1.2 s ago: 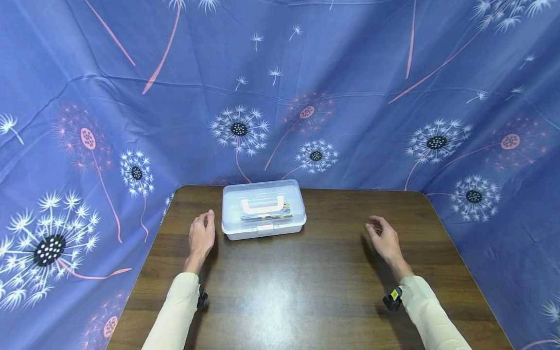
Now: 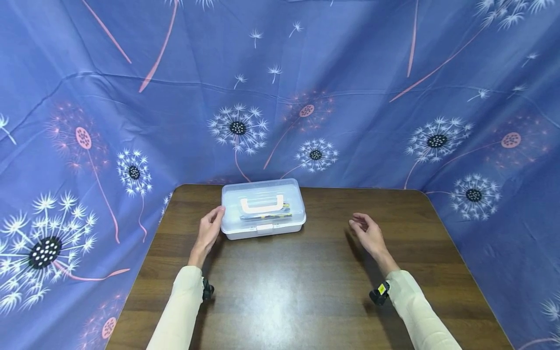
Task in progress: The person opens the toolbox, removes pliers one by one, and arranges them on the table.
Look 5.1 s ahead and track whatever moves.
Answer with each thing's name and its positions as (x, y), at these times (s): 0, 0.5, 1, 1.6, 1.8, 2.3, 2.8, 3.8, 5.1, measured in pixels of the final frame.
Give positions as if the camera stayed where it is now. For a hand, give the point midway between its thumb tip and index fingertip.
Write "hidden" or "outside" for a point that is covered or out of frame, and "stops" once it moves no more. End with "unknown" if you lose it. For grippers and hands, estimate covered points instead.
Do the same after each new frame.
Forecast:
white plastic toolbox with clear lid: (263, 209) (271, 210) (280, 212) (290, 214) (293, 214) (299, 215) (299, 215) (302, 220) (306, 235)
left hand: (226, 208) (234, 209) (243, 209) (254, 211) (257, 211) (264, 210) (266, 206) (267, 212) (267, 227)
right hand: (359, 219) (351, 215) (345, 212) (343, 207) (344, 207) (344, 208) (345, 207) (349, 214) (354, 229)

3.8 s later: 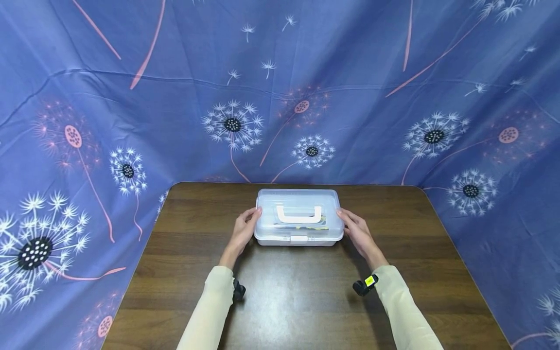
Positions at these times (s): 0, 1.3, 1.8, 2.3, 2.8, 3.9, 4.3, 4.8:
white plastic toolbox with clear lid: (298, 218) (303, 232) (304, 236) (305, 240) stops
left hand: (263, 210) (263, 225) (264, 230) (264, 234) (265, 236) (261, 228) stops
right hand: (345, 211) (351, 226) (353, 232) (355, 235) (356, 238) (359, 270) (345, 275) (327, 274)

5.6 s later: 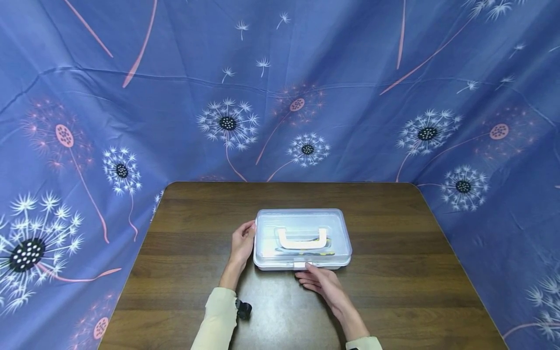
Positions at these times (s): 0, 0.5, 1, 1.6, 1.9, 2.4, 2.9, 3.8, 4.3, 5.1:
right hand: (308, 270) (310, 272) (311, 273) (311, 270) (311, 271) (313, 284) (310, 287) (320, 279) (348, 269) (354, 257)

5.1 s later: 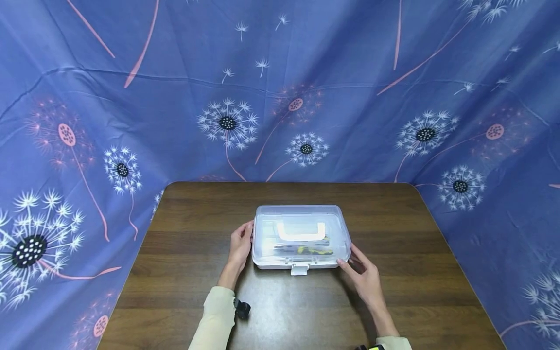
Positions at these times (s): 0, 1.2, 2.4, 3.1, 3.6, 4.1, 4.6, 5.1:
white plastic toolbox with clear lid: (301, 238) (301, 235) (300, 229) stops
right hand: (352, 256) (354, 227) (352, 189) (347, 192) (344, 197) (339, 201) (339, 202) (344, 193)

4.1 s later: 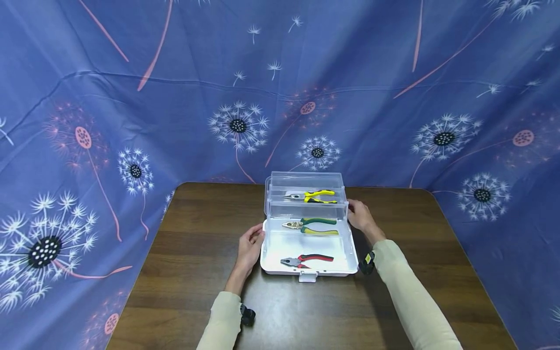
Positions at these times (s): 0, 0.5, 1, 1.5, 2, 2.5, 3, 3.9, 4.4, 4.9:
yellow and black needle-nose pliers: (311, 196) (311, 196) (311, 196) (311, 196) (311, 196) (307, 196) (307, 194) (320, 184) (342, 185) (358, 198)
right hand: (350, 206) (351, 207) (357, 199) (339, 184) (320, 190) (313, 195) (312, 195) (325, 183) (349, 180) (369, 194)

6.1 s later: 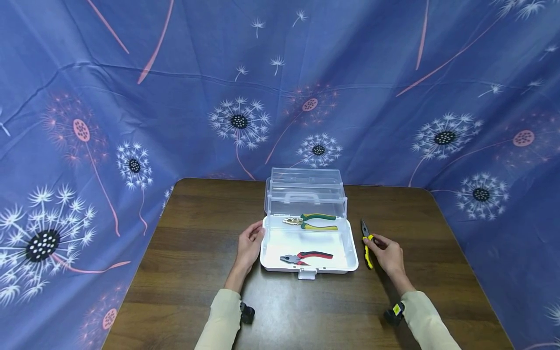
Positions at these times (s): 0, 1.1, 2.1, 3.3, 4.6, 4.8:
right hand: (376, 239) (381, 228) (342, 210) (310, 221) (305, 226) (306, 226)

